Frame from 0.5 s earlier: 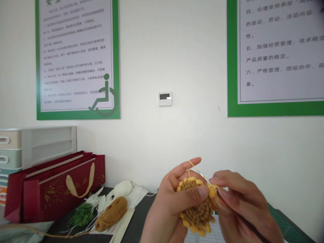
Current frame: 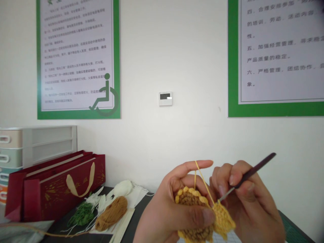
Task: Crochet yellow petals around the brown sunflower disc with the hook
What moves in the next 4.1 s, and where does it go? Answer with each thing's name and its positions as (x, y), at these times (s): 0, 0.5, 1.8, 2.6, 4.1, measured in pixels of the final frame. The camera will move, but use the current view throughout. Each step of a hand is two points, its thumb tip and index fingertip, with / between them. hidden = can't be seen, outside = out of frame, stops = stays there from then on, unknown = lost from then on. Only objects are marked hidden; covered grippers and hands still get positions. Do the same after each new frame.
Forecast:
crocheted sunflower with yellow working yarn: (198, 213) (193, 202) (190, 195) (194, 200) (199, 203)
crochet hook with dark handle: (246, 178) (224, 172) (227, 175) (232, 167) (262, 216)
left hand: (228, 224)/(210, 163) (224, 204)/(202, 160) (219, 192)/(186, 150) (213, 192)/(192, 158) (209, 188)/(194, 157)
right hand: (243, 178)/(234, 187) (224, 165)/(216, 180) (218, 174)/(211, 182) (229, 169)/(221, 174) (231, 202)/(229, 196)

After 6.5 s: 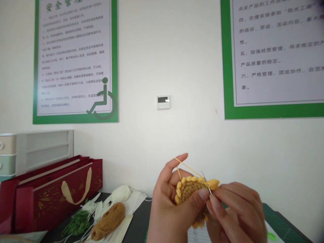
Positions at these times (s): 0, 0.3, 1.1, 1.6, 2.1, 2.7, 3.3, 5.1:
crocheted sunflower with yellow working yarn: (193, 194) (186, 190) (185, 192) (187, 192) (185, 192) (184, 195) (183, 198) (211, 224)
crochet hook with dark handle: (225, 219) (233, 217) (234, 221) (262, 202) (261, 188) (257, 215) (224, 179) (237, 216)
left hand: (211, 188)/(188, 157) (203, 184)/(187, 157) (199, 181)/(188, 160) (201, 183)/(189, 161) (205, 183)/(188, 159) (203, 186)/(188, 161) (199, 186)/(187, 162) (225, 208)/(205, 164)
right hand: (208, 193)/(209, 205) (213, 197)/(212, 201) (212, 198)/(211, 198) (225, 187)/(222, 190) (225, 183)/(220, 186) (217, 198)/(213, 201) (214, 172)/(215, 187) (235, 216)/(228, 213)

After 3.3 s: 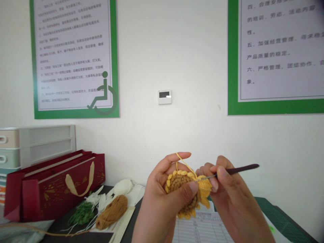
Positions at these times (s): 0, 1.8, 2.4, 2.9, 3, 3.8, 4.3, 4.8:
crocheted sunflower with yellow working yarn: (186, 192) (215, 217) (202, 220) (194, 195) (194, 195) (199, 207) stops
crochet hook with dark handle: (228, 173) (243, 210) (242, 182) (226, 176) (230, 177) (233, 172) (230, 172) (219, 170)
left hand: (203, 180)/(189, 156) (231, 202)/(209, 158) (224, 218)/(213, 169) (206, 181)/(186, 145) (205, 178)/(179, 142) (203, 179)/(189, 152) (204, 179)/(189, 152) (199, 178)/(189, 154)
right hand: (219, 166)/(218, 181) (240, 210)/(234, 206) (245, 181)/(234, 192) (211, 172)/(209, 184) (209, 175)/(206, 182) (209, 175)/(209, 174) (207, 172)/(207, 171) (211, 171)/(207, 173)

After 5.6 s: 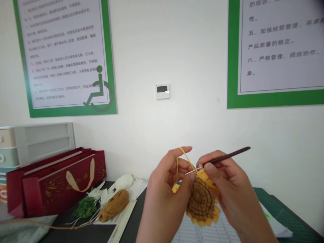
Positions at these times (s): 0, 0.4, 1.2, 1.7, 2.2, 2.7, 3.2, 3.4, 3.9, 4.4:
crochet hook with dark handle: (219, 160) (217, 161) (261, 170) (261, 190) (237, 213) (236, 211) (243, 207) (242, 206) (241, 205) (229, 205)
left hand: (194, 172)/(192, 150) (202, 181)/(190, 148) (206, 186)/(191, 149) (207, 187)/(190, 149) (209, 183)/(190, 149) (209, 179)/(189, 148) (195, 165)/(180, 146) stops
right hand: (203, 162)/(201, 163) (207, 164)/(204, 165) (234, 176)/(230, 178) (231, 185)/(227, 184) (221, 193)/(219, 199) (218, 197)/(218, 202) (226, 196)/(229, 198) (222, 197)/(223, 197) (221, 193)/(226, 193) (215, 190)/(213, 194)

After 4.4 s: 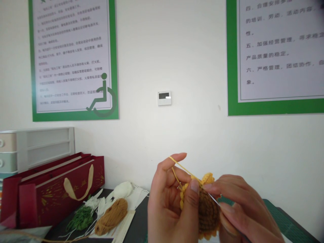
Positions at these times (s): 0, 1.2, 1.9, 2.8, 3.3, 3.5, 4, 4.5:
crocheted sunflower with yellow working yarn: (204, 209) (202, 199) (192, 194) (191, 198) (191, 196) (183, 194) (188, 203) (189, 207)
crochet hook with dark handle: (233, 221) (230, 216) (240, 217) (263, 186) (265, 196) (259, 214) (244, 179) (242, 176)
left hand: (197, 175)/(182, 157) (214, 192)/(187, 154) (196, 179)/(179, 148) (200, 185)/(189, 156) (202, 187)/(189, 155) (195, 186)/(184, 157) (196, 189)/(189, 161) (197, 189)/(189, 162)
right hand: (218, 203)/(216, 208) (215, 194)/(214, 208) (220, 201)/(217, 198) (220, 180)/(217, 188) (221, 181)/(217, 191) (206, 189)/(201, 196) (212, 181)/(208, 187) (214, 179)/(211, 186)

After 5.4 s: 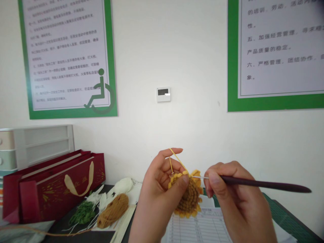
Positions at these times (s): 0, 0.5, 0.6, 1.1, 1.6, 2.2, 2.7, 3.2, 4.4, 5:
crocheted sunflower with yellow working yarn: (187, 196) (185, 199) (185, 198) (184, 197) (183, 195) (181, 195) (182, 195) (185, 200) (194, 212) (199, 217)
crochet hook with dark handle: (251, 183) (253, 184) (254, 191) (253, 195) (251, 194) (248, 201) (245, 192) (219, 176) (234, 182) (226, 182)
left hand: (191, 171)/(181, 152) (188, 175)/(181, 153) (187, 175)/(179, 152) (185, 172)/(178, 151) (184, 171)/(176, 151) (182, 171)/(174, 151) (181, 174)/(176, 151) (187, 173)/(181, 151) (200, 188)/(195, 162) (200, 190)/(195, 166)
right hand: (209, 174)/(209, 186) (212, 178)/(208, 180) (211, 181)/(208, 183) (211, 183)/(208, 184) (209, 184)/(206, 187) (208, 183)/(207, 188) (212, 180)/(213, 191) (207, 169)/(203, 181) (211, 191)/(206, 193) (219, 194)/(210, 191)

